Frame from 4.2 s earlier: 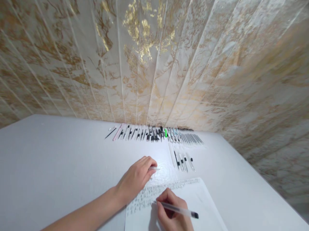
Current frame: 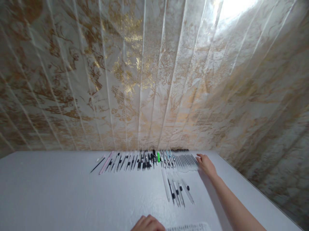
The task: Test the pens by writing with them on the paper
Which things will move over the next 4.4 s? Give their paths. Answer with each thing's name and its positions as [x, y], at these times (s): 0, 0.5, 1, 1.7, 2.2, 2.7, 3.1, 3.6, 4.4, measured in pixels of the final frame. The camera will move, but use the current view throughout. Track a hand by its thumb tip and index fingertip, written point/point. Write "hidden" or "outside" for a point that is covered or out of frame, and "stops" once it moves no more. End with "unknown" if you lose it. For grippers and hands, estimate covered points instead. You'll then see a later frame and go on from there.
clear ballpoint pen barrel: [165, 185] [165, 185] [165, 185] [149, 189] [139, 201] [145, 193] stops
black ink refill: [171, 191] [171, 191] [171, 191] [149, 201] [151, 197] [154, 192] [165, 182] [167, 184] hidden
black pen end plug: [173, 196] hidden hidden hidden [164, 197] hidden hidden hidden [163, 189]
right hand: [196, 157]/[196, 156] [171, 189]/[173, 187] [171, 185]/[170, 187] [176, 201]/[171, 197] [164, 199]/[161, 195] [168, 176]/[166, 181] [181, 170]/[178, 173] [181, 171]/[179, 175] [161, 191]/[160, 181]

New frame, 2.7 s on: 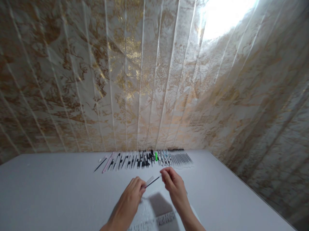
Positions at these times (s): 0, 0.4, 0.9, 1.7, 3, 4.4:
clear ballpoint pen barrel: [145, 184] [144, 182] [145, 183] [145, 182] [146, 185] [149, 189]
black ink refill: [153, 182] [161, 173] [163, 174] hidden hidden hidden
left hand: [142, 189]/[145, 193] [141, 186]/[144, 190] [141, 187]/[144, 191] [142, 187]/[146, 188] [143, 188]/[147, 188] [146, 192]/[151, 190]
right hand: [164, 170]/[163, 174] [175, 164]/[173, 167] [175, 165]/[174, 169] [159, 182]/[158, 175] [158, 183]/[155, 181] [159, 182]/[162, 191]

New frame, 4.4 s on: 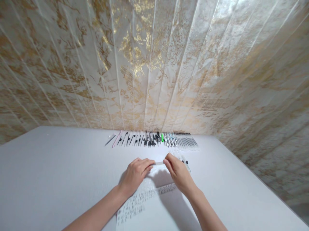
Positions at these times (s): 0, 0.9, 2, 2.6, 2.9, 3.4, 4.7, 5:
clear ballpoint pen barrel: [156, 164] [160, 166] [162, 168] [159, 166] [159, 167] [159, 166] [194, 186] [170, 202]
black pen end plug: hidden hidden [172, 164] [172, 162] [172, 164] hidden [214, 187] [186, 202]
left hand: [152, 166]/[157, 165] [158, 177]/[157, 174] [159, 175]/[158, 175] [157, 171]/[156, 172] [155, 171]/[154, 171] [156, 170]/[155, 171] [171, 161]/[172, 160] [161, 161]/[165, 162]
right hand: [165, 159]/[167, 167] [170, 158]/[176, 166] [171, 156]/[180, 169] [171, 157]/[176, 169] [172, 157]/[178, 171] [172, 158]/[176, 168] [179, 181]/[177, 183] [156, 202]/[159, 205]

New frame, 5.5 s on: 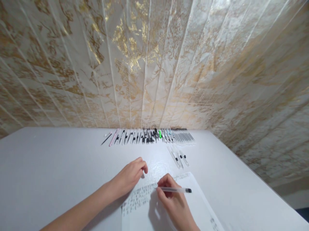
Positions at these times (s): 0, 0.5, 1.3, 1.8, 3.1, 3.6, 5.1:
clear ballpoint pen barrel: [174, 190] [169, 198] [168, 198] [169, 199] [188, 175] [170, 174] [196, 136]
black pen end plug: [188, 191] [182, 202] [181, 202] [182, 202] [211, 185] [188, 181] hidden
left hand: [139, 170]/[145, 176] [145, 183]/[144, 185] [144, 184]/[143, 186] [144, 184]/[143, 187] [145, 154]/[148, 152] [149, 162]/[155, 160] [166, 207]/[172, 200]
right hand: [158, 190]/[160, 193] [151, 196]/[157, 201] [151, 197]/[157, 201] [152, 197]/[157, 202] [171, 169]/[168, 171] [158, 172]/[155, 174] [182, 148]/[181, 149]

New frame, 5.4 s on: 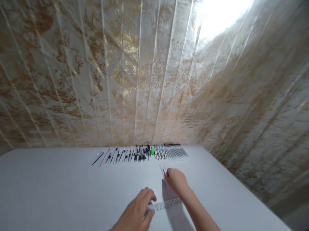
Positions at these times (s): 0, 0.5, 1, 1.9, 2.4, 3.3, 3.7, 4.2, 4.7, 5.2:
clear ballpoint pen barrel: [162, 171] [153, 170] [145, 170] [143, 165] [144, 166] [148, 169] [149, 169] [149, 171] [150, 170] [166, 158]
black ink refill: [168, 176] [162, 173] [161, 160] [150, 159] hidden hidden hidden hidden hidden hidden
black pen end plug: [161, 171] [161, 171] [161, 171] [161, 171] [159, 170] [157, 162] [157, 163] [156, 165] [157, 164] [181, 148]
left hand: [150, 212]/[157, 206] [146, 174]/[154, 169] [139, 173]/[144, 174] [141, 169]/[144, 168] [141, 171]/[144, 170] [143, 173]/[147, 174] [144, 173]/[147, 174] [144, 175]/[148, 175] [144, 174]/[148, 175] [165, 161]/[168, 160]
right hand: [168, 174]/[168, 177] [166, 178]/[164, 175] [161, 160]/[161, 161] [159, 172]/[153, 166] [160, 177]/[156, 175] [156, 167]/[157, 168] [156, 162]/[157, 171] [156, 164]/[157, 170] [156, 161]/[160, 174] [164, 156]/[165, 161]

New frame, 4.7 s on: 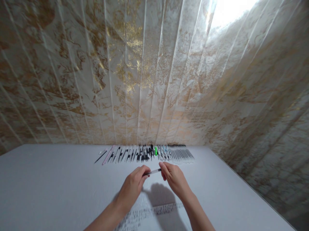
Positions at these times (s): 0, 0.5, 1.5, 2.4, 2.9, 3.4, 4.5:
clear ballpoint pen barrel: [152, 173] [170, 161] [212, 161] outside outside outside [169, 215]
black pen end plug: [160, 170] [185, 154] [236, 173] outside outside outside [180, 223]
clear pen cap: hidden hidden [169, 170] [134, 191] [135, 194] [136, 195] [141, 197]
left hand: [147, 177]/[150, 177] [169, 164]/[173, 164] [169, 175]/[170, 176] [135, 192]/[138, 195] [138, 193]/[138, 201] [139, 194]/[139, 202] [141, 195]/[142, 199]
right hand: [160, 163]/[164, 177] [169, 158]/[169, 163] [186, 153]/[183, 154] [140, 230]/outside outside [138, 230]/outside [155, 206]/[153, 209]

